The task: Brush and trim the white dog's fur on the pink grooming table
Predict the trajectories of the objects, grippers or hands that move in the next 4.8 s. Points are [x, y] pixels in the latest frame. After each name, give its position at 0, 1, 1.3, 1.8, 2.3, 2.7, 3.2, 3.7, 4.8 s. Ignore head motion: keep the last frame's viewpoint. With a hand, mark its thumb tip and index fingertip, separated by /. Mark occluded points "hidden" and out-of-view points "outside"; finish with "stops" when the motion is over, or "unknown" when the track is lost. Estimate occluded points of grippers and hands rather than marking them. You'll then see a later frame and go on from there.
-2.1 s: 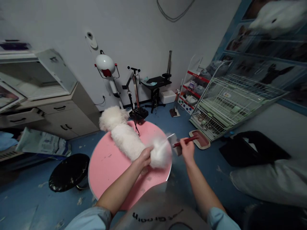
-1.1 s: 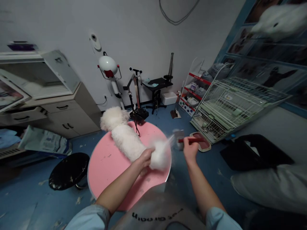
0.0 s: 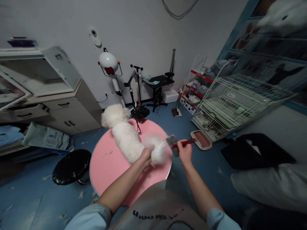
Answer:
red-handled slicker brush: [179, 144] [172, 153] [167, 162] [187, 164] [233, 171] [233, 166] [187, 165] [203, 159] [210, 155]
fluffy white dog: [129, 139] [130, 141] [137, 141] [148, 142] [152, 142] [151, 142] [150, 141] [149, 140] [147, 141]
right hand: [179, 142]/[181, 143] [178, 149]/[179, 150] [179, 155]/[180, 155] [186, 161]/[187, 159] [218, 167]/[222, 170] [219, 160]/[221, 160] [197, 158]/[198, 157] [199, 157]/[201, 157] [205, 152]/[206, 152]

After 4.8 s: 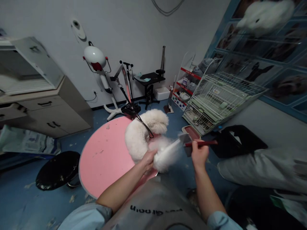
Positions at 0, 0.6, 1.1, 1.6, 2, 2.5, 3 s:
red-handled slicker brush: [195, 144] [171, 152] [184, 146] [191, 141] [194, 142] [178, 145] [164, 181]
right hand: [191, 141]/[192, 141] [179, 145]/[181, 145] [186, 142]/[188, 142] [186, 139]/[187, 141] [188, 139]/[189, 140] [180, 141]/[180, 142] [156, 171]/[156, 169]

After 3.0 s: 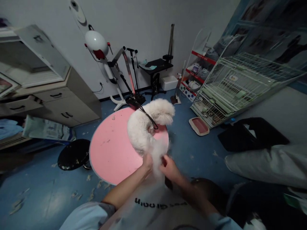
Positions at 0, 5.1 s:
red-handled slicker brush: [167, 174] [171, 140]
right hand: [159, 163]/[159, 162] [170, 137]/[171, 137]

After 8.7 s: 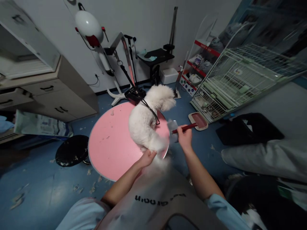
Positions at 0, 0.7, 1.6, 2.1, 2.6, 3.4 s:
red-handled slicker brush: [180, 130] [172, 143] [185, 149] [176, 153] [195, 145] [185, 149]
right hand: [172, 130]/[173, 130] [175, 138]/[177, 139] [183, 146]/[185, 145] [187, 146]/[188, 145] [194, 143]/[196, 142] [188, 146]/[190, 147]

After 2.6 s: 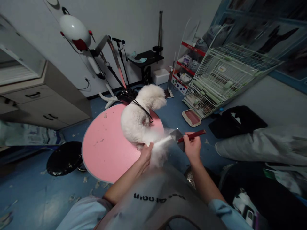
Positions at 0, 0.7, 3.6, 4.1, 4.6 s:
red-handled slicker brush: [185, 137] [176, 142] [179, 133] [160, 138] [170, 132]
fluffy white dog: [135, 120] [133, 122] hidden hidden [125, 119]
right hand: [184, 136]/[185, 134] [178, 139]/[181, 140] [175, 131]/[177, 132] [164, 134]/[166, 135] [171, 130]/[173, 130]

